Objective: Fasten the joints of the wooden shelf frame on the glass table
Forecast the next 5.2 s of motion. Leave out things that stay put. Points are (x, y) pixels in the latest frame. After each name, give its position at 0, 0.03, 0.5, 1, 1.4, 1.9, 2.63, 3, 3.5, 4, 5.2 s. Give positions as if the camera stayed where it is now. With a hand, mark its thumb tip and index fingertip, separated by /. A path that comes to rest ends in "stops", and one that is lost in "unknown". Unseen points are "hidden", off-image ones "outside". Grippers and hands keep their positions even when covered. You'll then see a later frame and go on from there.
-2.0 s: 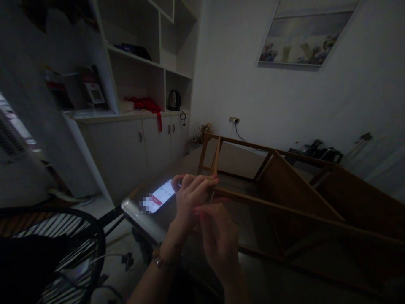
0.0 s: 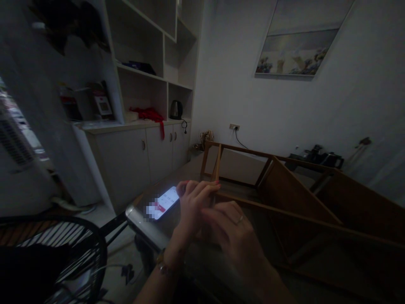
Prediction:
left hand: (216, 192)/(221, 189) (215, 192)/(221, 189) (217, 193)/(220, 190) (218, 207)/(221, 190) (218, 204)/(221, 189) (219, 203)/(222, 190) (216, 197)/(220, 190) stops
right hand: (209, 220)/(202, 214) (209, 220)/(201, 213) (211, 217)/(200, 209) (213, 218)/(207, 210) (209, 219)/(205, 213) (211, 217)/(211, 210) (222, 218)/(212, 213) (217, 218)/(210, 211) (212, 219)/(207, 207) (209, 214)/(207, 206) (212, 212)/(209, 199)

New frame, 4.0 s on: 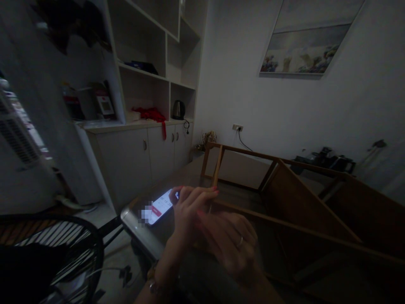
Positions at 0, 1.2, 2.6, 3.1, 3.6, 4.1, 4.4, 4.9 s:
right hand: (203, 225)/(201, 216) (207, 222)/(204, 208) (203, 230)/(197, 231) (207, 228)/(200, 220) (207, 230)/(204, 230) (209, 227)/(201, 210) (212, 224)/(211, 202) (207, 231)/(196, 226)

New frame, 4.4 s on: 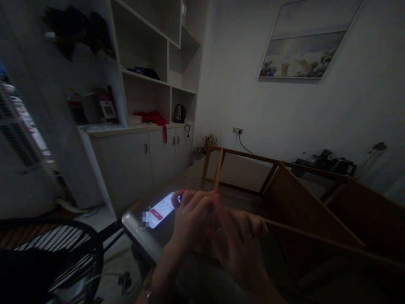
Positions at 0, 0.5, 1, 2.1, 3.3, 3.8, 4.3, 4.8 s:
small metal hex key: hidden hidden hidden hidden (213, 234) (213, 224) (213, 215) hidden
right hand: (214, 228)/(213, 206) (210, 235)/(198, 230) (202, 234)/(203, 234) (207, 241)/(208, 234) (207, 232)/(204, 225) (214, 230)/(205, 212) (217, 239)/(199, 229) (217, 243)/(199, 222)

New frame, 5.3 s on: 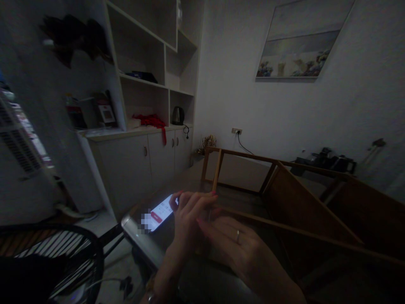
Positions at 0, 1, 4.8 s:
right hand: (214, 241)/(198, 222) (205, 230)/(201, 223) (208, 232)/(199, 224)

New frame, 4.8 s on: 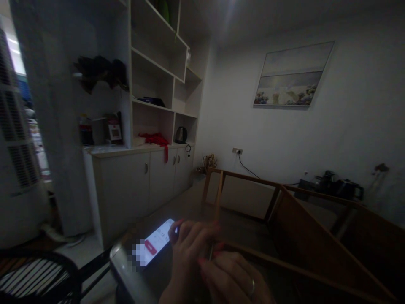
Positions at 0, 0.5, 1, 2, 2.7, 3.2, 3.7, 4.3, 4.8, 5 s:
small metal hex key: (211, 253) (208, 252) (212, 252) hidden hidden hidden (217, 282) (217, 278) hidden hidden
right hand: (209, 274)/(200, 263) (214, 279)/(200, 270) (212, 278)/(210, 263) (205, 278)/(193, 266) (209, 277)/(203, 270) (214, 280)/(207, 278) (209, 277)/(205, 279) (212, 271)/(209, 251) (210, 273)/(211, 278) (208, 277)/(206, 277)

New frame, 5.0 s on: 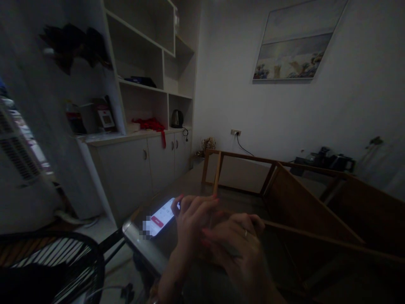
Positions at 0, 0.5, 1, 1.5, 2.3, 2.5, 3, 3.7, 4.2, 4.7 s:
right hand: (209, 237)/(207, 238) (213, 238)/(202, 219) (212, 238)/(201, 224) (212, 237)/(206, 224) stops

